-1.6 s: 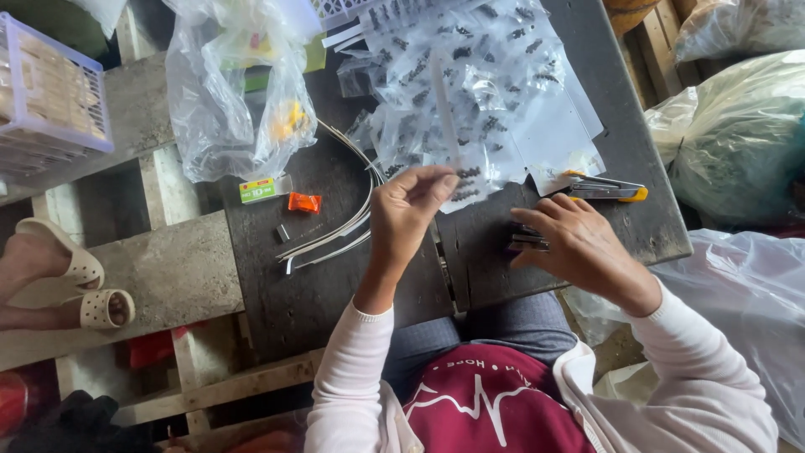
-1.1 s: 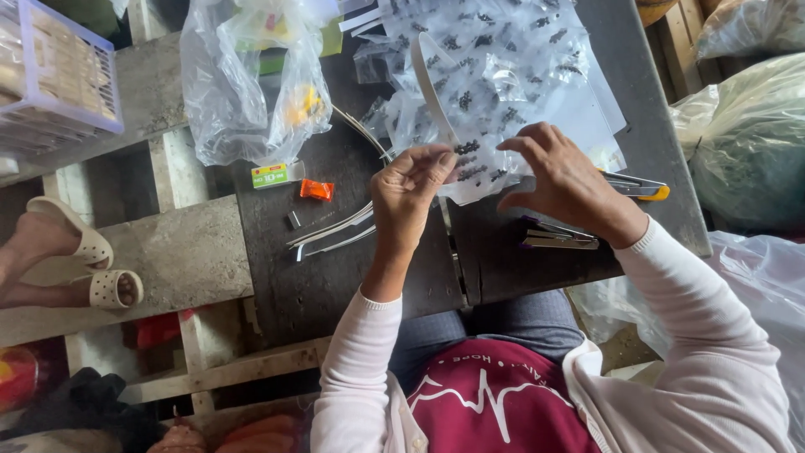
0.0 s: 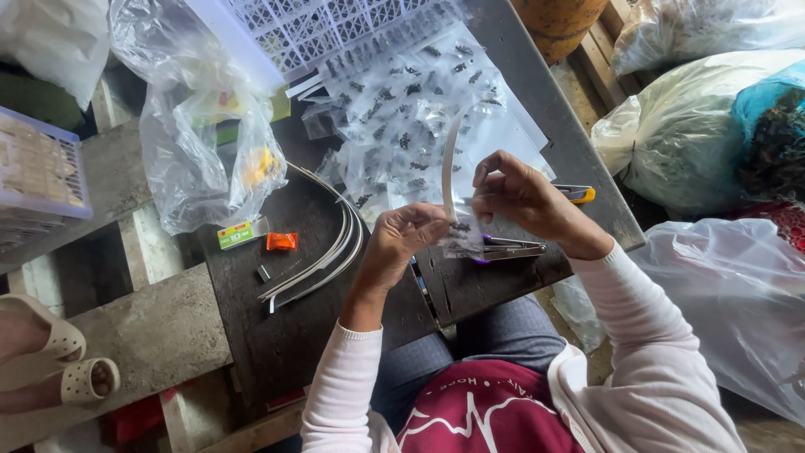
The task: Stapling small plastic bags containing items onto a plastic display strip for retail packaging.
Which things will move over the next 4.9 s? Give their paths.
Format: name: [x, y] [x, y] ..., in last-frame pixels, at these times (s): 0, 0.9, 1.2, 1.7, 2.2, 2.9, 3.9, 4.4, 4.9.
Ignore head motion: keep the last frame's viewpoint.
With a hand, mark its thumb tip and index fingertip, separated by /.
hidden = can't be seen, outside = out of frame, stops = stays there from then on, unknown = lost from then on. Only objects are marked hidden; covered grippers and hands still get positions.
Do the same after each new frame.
white display strip with attached bags: [448, 198] [424, 179] [435, 182] [453, 175] [460, 172] [449, 185] stops
small clear bag of dark items: [479, 201] [477, 204] [489, 199] [456, 213] stops
left hand: [447, 225]/[445, 220] [425, 206]/[425, 201] [435, 217]/[437, 211] [454, 231]/[453, 227] [454, 235]/[457, 218] [451, 225]/[452, 219] [450, 222]/[451, 215] [445, 218]/[446, 213] [446, 217]/[447, 212]
right hand: [477, 207]/[474, 186] [477, 194]/[478, 199] [495, 192]/[496, 191] [454, 207]/[464, 202] [456, 208]/[463, 200] [472, 201]/[467, 196] [443, 212]/[452, 216] [479, 213]/[470, 212] [472, 213]/[471, 215]

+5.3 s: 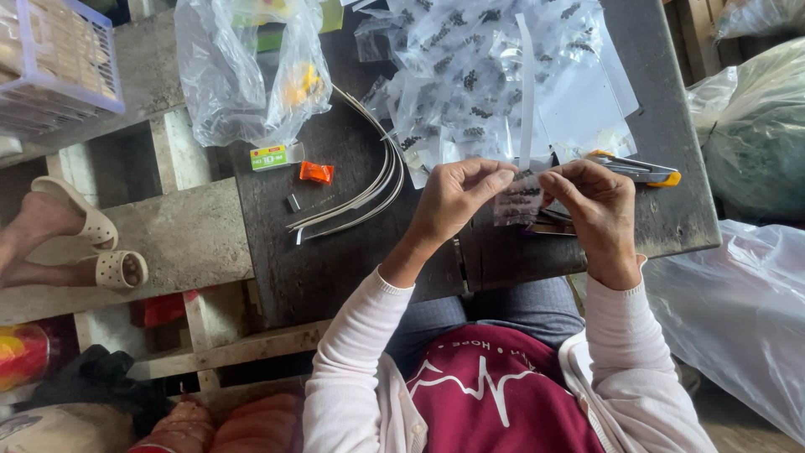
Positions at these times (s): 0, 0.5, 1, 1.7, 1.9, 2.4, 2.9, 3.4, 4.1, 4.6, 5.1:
purple and metal stapler: [553, 224] [553, 224] [553, 224] [602, 199] [600, 185] [598, 170] [563, 173] [564, 172] [589, 179] stops
left hand: [509, 174]/[515, 168] [515, 176]/[516, 170] [511, 175]/[512, 171] [510, 183]/[514, 174] [517, 190]/[521, 178] [510, 184]/[514, 176] [522, 184]/[523, 179] [519, 183]/[520, 178] [512, 184]/[513, 179] [514, 185]/[515, 180] [516, 189]/[517, 181]
right hand: [541, 173]/[541, 179] [535, 173]/[537, 181] [547, 194]/[546, 187] [574, 210]/[594, 172] [581, 211]/[584, 156] [561, 176]/[553, 151] [515, 176]/[528, 176] [516, 176]/[529, 178] [547, 174]/[549, 185] [544, 181]/[548, 182] [547, 175]/[547, 179]

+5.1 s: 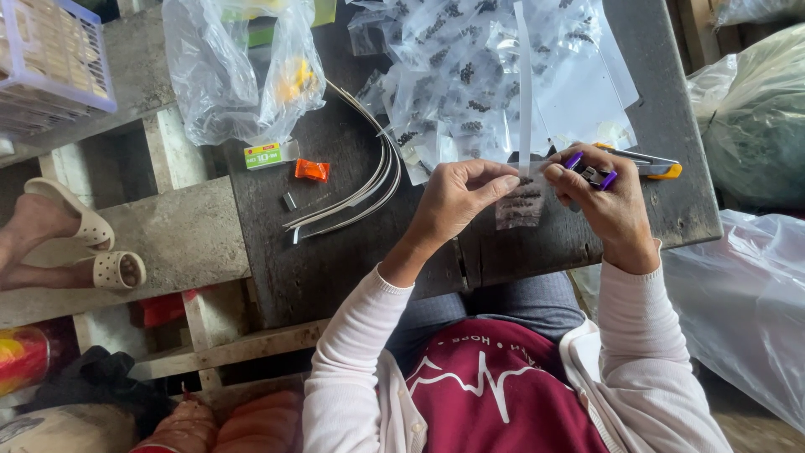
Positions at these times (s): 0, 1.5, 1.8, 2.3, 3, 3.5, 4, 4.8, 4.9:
white display strip with attached bags: [525, 132] [551, 128] [566, 132] [571, 131] [515, 209] [431, 96] [489, 110] [500, 123] [503, 119]
purple and metal stapler: [591, 172] [562, 182] [559, 183] [555, 180] [575, 188] [562, 210] stops
small clear bag of dark items: [525, 179] hidden hidden hidden [532, 188] [452, 131] [491, 173] [505, 167] [505, 166]
small clear bag of dark items: hidden hidden hidden hidden hidden hidden hidden [525, 139] [553, 121]
left hand: [517, 183]/[518, 175] [527, 195]/[530, 174] [521, 191]/[525, 174] [517, 188]/[521, 172] [520, 187]/[522, 180] [443, 137]/[442, 129] [471, 180]/[480, 163] [491, 169]/[494, 155] [492, 169]/[494, 158]
right hand: [547, 169]/[548, 173] [532, 212]/[530, 174] [529, 207]/[528, 176] [522, 200]/[525, 171] [550, 209]/[560, 166] [495, 139]/[503, 115] [514, 137]/[523, 129] [514, 135]/[519, 131] [551, 112]/[552, 105]

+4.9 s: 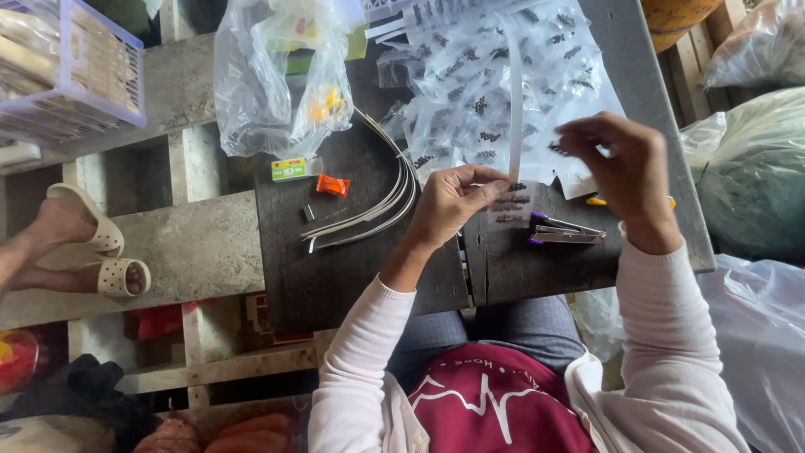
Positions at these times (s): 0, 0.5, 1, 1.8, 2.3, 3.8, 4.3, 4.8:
white display strip with attached bags: [516, 145] [530, 146] [526, 153] [523, 155] [529, 159] [534, 153] [536, 154] [525, 156]
small clear bag of dark items: [560, 148] [539, 179] [559, 182] [525, 193] [531, 189] [543, 178] [542, 183] [530, 189]
left hand: [504, 188]/[506, 179] [522, 197]/[524, 189] [513, 197]/[517, 177] [520, 191]/[517, 190] [523, 199]/[526, 180] [529, 210]/[529, 186] [533, 220]/[533, 186] [522, 192]/[520, 184]
right hand: [558, 140]/[559, 135] [531, 173]/[537, 167] [561, 175]/[562, 174] [530, 212]/[535, 207] [540, 191]/[545, 188] [545, 161]/[547, 171] [529, 167]/[539, 170] [519, 177]/[525, 173]

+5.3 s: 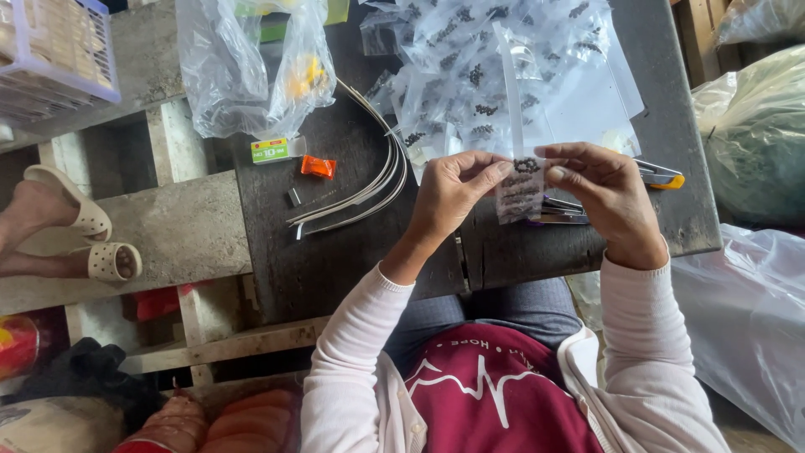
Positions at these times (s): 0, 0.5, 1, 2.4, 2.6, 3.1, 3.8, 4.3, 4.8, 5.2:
left hand: [507, 170]/[511, 163] [515, 170]/[514, 163] [523, 175]/[524, 168] [522, 181]/[521, 173] [524, 180]/[522, 172] [517, 177]/[519, 169] [517, 177]/[516, 171] [517, 174]/[517, 169] stops
right hand: [551, 173]/[539, 151] [527, 163]/[533, 158] [522, 171]/[534, 165] [543, 159]/[543, 165] [544, 157]/[544, 168] [559, 147]/[546, 165] [550, 173]/[545, 178] [544, 172]/[539, 174] [540, 167]/[537, 178] [541, 164]/[539, 179]

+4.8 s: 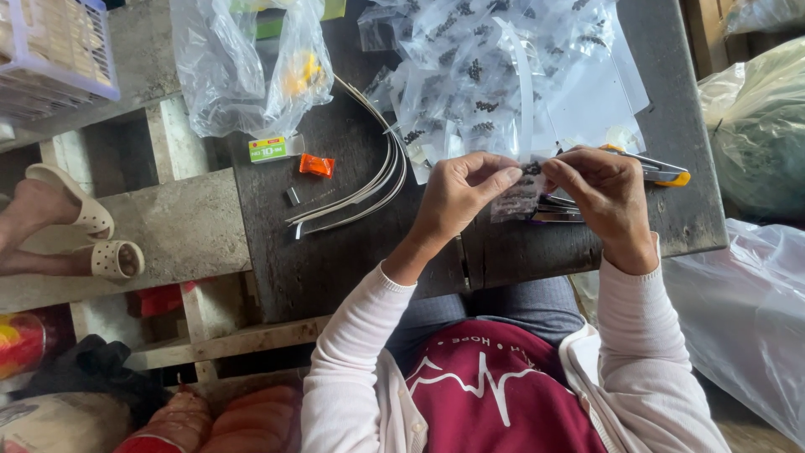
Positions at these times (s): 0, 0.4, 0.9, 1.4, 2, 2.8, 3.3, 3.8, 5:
right hand: [542, 166]/[539, 177] [543, 162]/[541, 178] [543, 162]/[542, 175] [544, 162]/[538, 172] [576, 154]/[556, 156] [565, 154]/[555, 165] [566, 187]/[560, 181] [559, 188]/[559, 169] [554, 160]/[552, 168]

